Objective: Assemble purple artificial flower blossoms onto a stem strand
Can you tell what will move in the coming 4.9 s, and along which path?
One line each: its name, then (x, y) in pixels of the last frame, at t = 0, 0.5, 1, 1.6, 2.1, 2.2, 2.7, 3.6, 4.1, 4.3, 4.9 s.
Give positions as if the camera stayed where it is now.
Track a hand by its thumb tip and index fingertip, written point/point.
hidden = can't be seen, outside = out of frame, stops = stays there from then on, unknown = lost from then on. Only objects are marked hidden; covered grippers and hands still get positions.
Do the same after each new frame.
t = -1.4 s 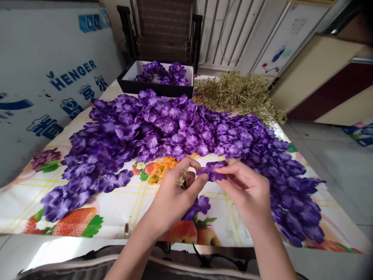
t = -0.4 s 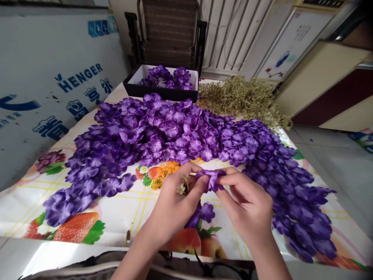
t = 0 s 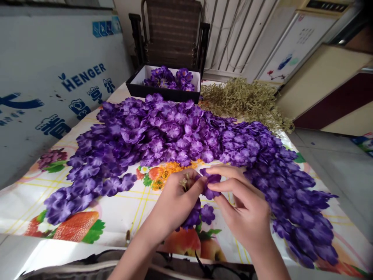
green stem sprig with purple blossoms: (189, 201) (188, 201) (189, 203) (190, 202) (192, 203) (192, 202) (191, 203) (200, 216) (201, 218) (194, 209) (204, 215)
purple fabric blossom: (211, 183) (211, 184) (214, 183) (211, 182) (214, 182) (214, 182) (216, 183) (233, 184) (225, 180) (228, 179) (227, 187)
left hand: (208, 176)/(202, 191) (200, 173)/(198, 175) (205, 177)/(205, 192) (209, 179)/(205, 189) (214, 182)/(212, 190) (214, 182)/(212, 190) (209, 180)/(212, 190) (209, 197)/(213, 207) (217, 202)/(214, 215) (216, 189)/(211, 204) (208, 202)/(209, 216)
right hand: (218, 188)/(211, 195) (217, 184)/(219, 181) (215, 193)/(216, 190) (213, 200)/(215, 198) (216, 191)/(217, 191) (217, 191)/(218, 191) (222, 190)/(218, 190) (230, 184)/(232, 183) (223, 178)/(226, 179) (228, 176)/(232, 178) (225, 182)/(222, 183)

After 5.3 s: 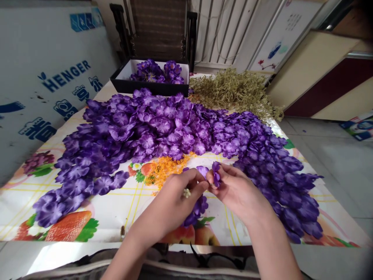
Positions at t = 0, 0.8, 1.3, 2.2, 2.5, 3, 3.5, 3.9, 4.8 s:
green stem sprig with purple blossoms: (193, 203) (191, 204) (187, 204) (185, 193) (190, 192) (200, 192) (205, 200) (202, 213) (172, 237)
purple fabric blossom: (216, 173) (225, 188) (217, 195) (201, 167) (204, 164) (216, 159) (215, 168) (204, 179) hidden
left hand: (209, 184)/(210, 193) (215, 188)/(220, 190) (211, 189)/(211, 196) (203, 173)/(204, 178) (205, 173)/(206, 175) (198, 168)/(205, 171) (195, 192)/(210, 196) (200, 204)/(207, 215) (188, 199)/(180, 216)
right hand: (213, 171)/(216, 175) (221, 180)/(226, 182) (214, 190)/(215, 191) (214, 166)/(200, 160) (202, 166)/(199, 159) (214, 156)/(216, 158) (212, 166)/(210, 165) (205, 180)/(196, 179) (208, 205)/(206, 204)

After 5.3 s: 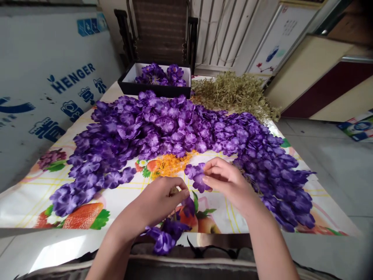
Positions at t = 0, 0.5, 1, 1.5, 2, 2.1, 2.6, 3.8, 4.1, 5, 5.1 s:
green stem sprig with purple blossoms: (173, 222) (167, 229) (170, 227) (168, 229) (175, 231) (175, 232) (182, 212) (182, 198) (182, 196) (186, 197) (186, 197)
small orange flower stamen: hidden hidden hidden hidden (189, 161) (189, 161) (197, 159) (203, 162) (203, 160) (196, 164) (195, 164)
left hand: (191, 191)/(188, 200) (193, 199)/(182, 213) (190, 202)/(182, 215) (188, 204)/(182, 219) (195, 205)/(185, 217) (196, 205)/(186, 217) (198, 179)/(188, 193) (189, 169)/(181, 182) (189, 168)/(183, 180) (192, 169)/(189, 180) (192, 169)/(190, 180)
right hand: (201, 178)/(205, 174) (199, 168)/(197, 168) (189, 163)/(185, 165) (188, 164)/(183, 164) (193, 163)/(189, 167) (195, 163)/(189, 165) (198, 157)/(196, 158) (206, 159)/(204, 158) (204, 162)/(203, 158) (197, 171)/(196, 171) (196, 171)/(196, 170)

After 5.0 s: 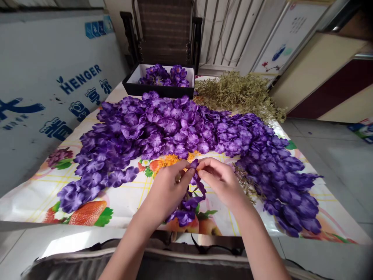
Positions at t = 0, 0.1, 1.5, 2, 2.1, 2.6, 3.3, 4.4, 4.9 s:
purple fabric blossom: hidden hidden (217, 149) (218, 154) (221, 154) (215, 163) (198, 175) (208, 170) (201, 173)
left hand: (194, 170)/(191, 181) (194, 171)/(192, 181) (195, 168)/(198, 169) (190, 169)/(192, 170) (193, 168)/(189, 181) (189, 173)/(188, 181) (177, 169)/(194, 162) (195, 173)/(192, 146) (189, 182)/(188, 145)
right hand: (198, 172)/(198, 172) (198, 172)/(197, 171) (217, 147)/(217, 149) (218, 152)/(218, 154) (219, 152)/(219, 154) (216, 159)/(218, 160) (200, 175)/(202, 173) (206, 166)/(206, 166) (200, 165)/(200, 167)

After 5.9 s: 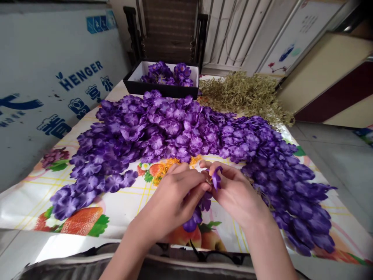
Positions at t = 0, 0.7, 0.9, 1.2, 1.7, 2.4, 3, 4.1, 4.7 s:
green stem sprig with purple blossoms: (196, 207) (199, 198) (200, 198) (199, 200) (201, 201) (211, 204) (217, 210) (209, 197) (214, 208)
purple fabric blossom: (216, 178) (218, 180) (217, 182) (218, 183) (218, 184) (222, 188) (232, 198) (217, 179) (226, 174)
left hand: (206, 184)/(202, 198) (207, 180)/(209, 189) (208, 180)/(210, 189) (207, 181)/(212, 188) (203, 182)/(207, 195) (209, 187)/(211, 204) (209, 189)/(219, 206) (202, 178)/(206, 195) (206, 184)/(215, 177)
right hand: (214, 173)/(214, 174) (216, 174)/(220, 176) (217, 176)/(220, 177) (216, 179)/(222, 179) (216, 182)/(219, 184) (222, 191)/(228, 195) (234, 192)/(235, 194) (217, 176)/(223, 183) (227, 168)/(226, 175)

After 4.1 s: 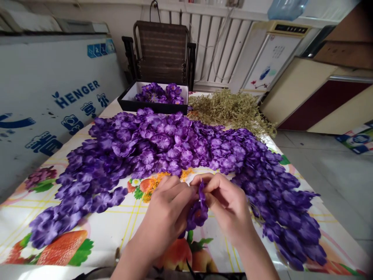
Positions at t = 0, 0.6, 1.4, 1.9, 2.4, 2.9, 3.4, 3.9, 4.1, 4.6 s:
green stem sprig with purple blossoms: (195, 213) (199, 225) (193, 205) (185, 195) (178, 186) (190, 188) (198, 173) (196, 178) stops
purple fabric blossom: (202, 194) (211, 189) hidden hidden hidden hidden hidden hidden hidden hidden
left hand: (188, 194)/(192, 211) (192, 200)/(201, 193) (196, 207)/(198, 194) unknown
right hand: (202, 192)/(207, 198) (211, 183)/(211, 190) (222, 178)/(220, 174) (193, 193)/(191, 184) (189, 187)/(191, 199) (194, 193)/(194, 190) (204, 179)/(215, 194) (201, 182)/(211, 193) (208, 179)/(214, 189) (201, 183)/(203, 179)

